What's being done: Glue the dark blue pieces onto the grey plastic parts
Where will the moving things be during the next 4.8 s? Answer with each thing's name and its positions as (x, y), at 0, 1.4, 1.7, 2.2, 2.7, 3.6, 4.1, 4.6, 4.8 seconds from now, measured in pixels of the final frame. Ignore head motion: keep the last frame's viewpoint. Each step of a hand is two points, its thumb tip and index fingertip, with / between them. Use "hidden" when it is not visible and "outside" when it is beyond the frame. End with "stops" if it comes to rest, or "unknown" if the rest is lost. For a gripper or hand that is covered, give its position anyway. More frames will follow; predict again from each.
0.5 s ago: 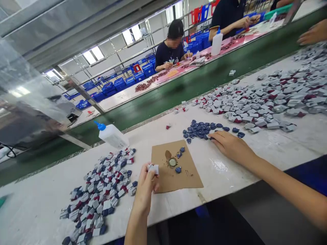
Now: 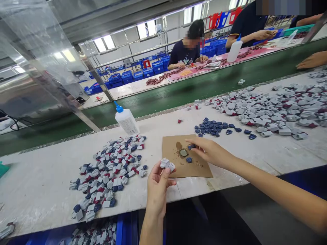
grey plastic part: (167, 165) (176, 161) (179, 163) hidden hidden hidden hidden hidden hidden
dark blue piece: (192, 145) (183, 159) (185, 161) hidden hidden hidden hidden hidden hidden
grey plastic part: (241, 82) (241, 82) (241, 82) (241, 82) (241, 82) hidden hidden hidden (149, 175)
dark blue piece: hidden hidden hidden hidden hidden hidden (230, 128) (198, 137) (185, 144)
left hand: (171, 167)/(167, 160) (183, 165)/(177, 163) (184, 167)/(179, 165) (150, 168)/(143, 157) (184, 119)/(186, 114) unknown
right hand: (194, 147)/(186, 144) (185, 159)/(182, 159) (187, 161)/(184, 164) (215, 134)/(214, 126) (229, 130)/(230, 124) (222, 133)/(221, 131) (233, 133)/(225, 126) (197, 142)/(193, 139) (187, 146)/(184, 143)

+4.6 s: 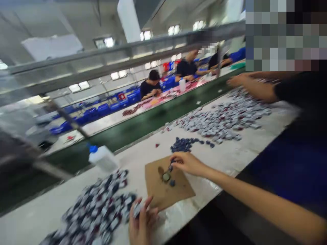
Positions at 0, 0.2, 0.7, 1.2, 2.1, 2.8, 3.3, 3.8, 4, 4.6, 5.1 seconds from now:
grey plastic part: hidden (135, 220) (145, 216) (152, 206) (165, 210) hidden hidden hidden hidden hidden hidden
dark blue piece: (173, 161) (164, 171) (164, 174) (163, 175) (167, 200) hidden hidden hidden hidden hidden hidden
grey plastic part: (198, 103) (198, 103) (198, 103) (198, 103) (198, 103) (198, 103) (198, 103) (174, 109) (171, 136) (148, 198) (146, 204)
dark blue piece: hidden hidden hidden hidden hidden hidden hidden hidden hidden (174, 162) (166, 173)
right hand: (173, 166)/(169, 164) (166, 173)/(164, 170) (166, 175)/(162, 173) (165, 177)/(161, 176) (168, 201)/(167, 205) (189, 148)/(188, 150) (195, 143)/(187, 143) (191, 140)/(187, 141) (192, 142)/(187, 142) (173, 164)/(171, 163) (167, 174)/(162, 174)

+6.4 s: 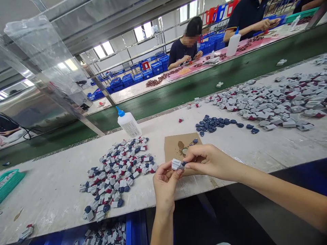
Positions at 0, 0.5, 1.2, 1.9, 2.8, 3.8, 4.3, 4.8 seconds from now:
grey plastic part: hidden hidden hidden (199, 99) (196, 99) (171, 158) (177, 161) (182, 165)
dark blue piece: hidden hidden hidden hidden hidden (181, 150) (184, 158) (189, 165)
left hand: (182, 169)/(175, 163) (186, 167)/(181, 161) (147, 159)/(142, 150) (200, 102)/(194, 99) (199, 102)/(195, 97) (177, 160)/(172, 157) (182, 164)/(178, 160) (189, 170)/(183, 165)
right hand: (188, 166)/(187, 166) (189, 164)/(187, 164) (205, 133)/(204, 129) (214, 121)/(207, 122) (212, 119)/(208, 121) (182, 151)/(179, 151) (185, 159)/(185, 161) (189, 165)/(190, 165)

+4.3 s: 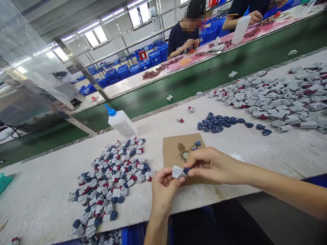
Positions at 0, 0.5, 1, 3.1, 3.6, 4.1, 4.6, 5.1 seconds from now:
grey plastic part: (178, 172) (184, 177) (195, 176) hidden hidden hidden hidden hidden
dark blue piece: (186, 171) (192, 178) (205, 178) hidden hidden hidden hidden hidden
grey plastic part: (170, 97) (170, 97) (170, 97) (137, 117) (149, 151) (169, 162) (173, 167) (176, 168)
dark blue piece: hidden hidden hidden (234, 123) (206, 145) (185, 153) (179, 165) (182, 169)
left hand: (184, 177)/(178, 172) (192, 185)/(184, 178) (201, 182)/(194, 177) (144, 101)/(146, 105) (157, 153)/(150, 148) (167, 169)/(166, 161) (173, 172)/(170, 163) (177, 174)/(175, 167)
right hand: (188, 174)/(187, 174) (193, 180)/(193, 179) (187, 138)/(179, 158) (233, 124)/(233, 122) (209, 148)/(202, 144) (189, 155)/(185, 157) (180, 165)/(178, 163) (185, 170)/(184, 169)

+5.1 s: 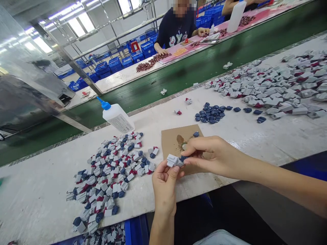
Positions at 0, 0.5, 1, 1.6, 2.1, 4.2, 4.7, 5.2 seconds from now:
grey plastic part: (174, 161) (176, 149) (165, 142) (152, 151) (163, 168) hidden hidden hidden
dark blue piece: (183, 159) (180, 161) (181, 173) (182, 183) (191, 170) hidden hidden hidden
grey plastic part: (163, 91) (163, 91) (163, 91) (163, 91) (163, 91) (143, 90) (174, 127) (163, 166)
dark blue piece: hidden hidden hidden hidden hidden (235, 138) (195, 137) (188, 141)
left hand: (178, 165)/(175, 158) (182, 154)/(178, 149) (169, 145)/(168, 146) (146, 154)/(151, 148) (169, 168)/(165, 165) (145, 92)/(142, 92) (175, 130)/(169, 124) (161, 158)/(164, 153)
right hand: (187, 160)/(185, 160) (187, 157)/(181, 161) (186, 153)/(181, 149) (186, 184)/(182, 183) (189, 173)/(179, 166) (229, 142)/(225, 138) (196, 139)/(190, 139) (191, 140)/(184, 140)

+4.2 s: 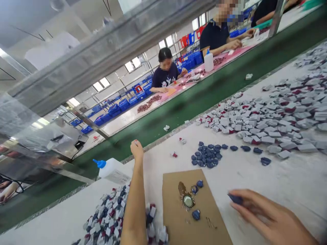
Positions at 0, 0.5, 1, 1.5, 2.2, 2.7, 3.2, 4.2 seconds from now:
grey plastic part: (136, 142) (150, 206) outside outside outside hidden hidden hidden
dark blue piece: (236, 199) (190, 197) (185, 199) (183, 208) outside hidden hidden hidden
grey plastic part: (167, 128) (167, 128) (167, 128) (167, 128) (167, 128) (167, 128) (157, 153) (128, 231)
dark blue piece: hidden hidden hidden hidden hidden (216, 160) (206, 175) (186, 207)
left hand: (141, 139)/(139, 139) (162, 195)/(159, 180) (150, 236)/(155, 224) outside/(163, 240) outside (140, 241)/(133, 218) (143, 145)/(137, 142) (134, 212)/(141, 212)
right hand: (230, 206)/(225, 197) (191, 201)/(187, 197) (187, 199)/(181, 196) (184, 206)/(180, 205) outside (189, 189)/(182, 173) unknown

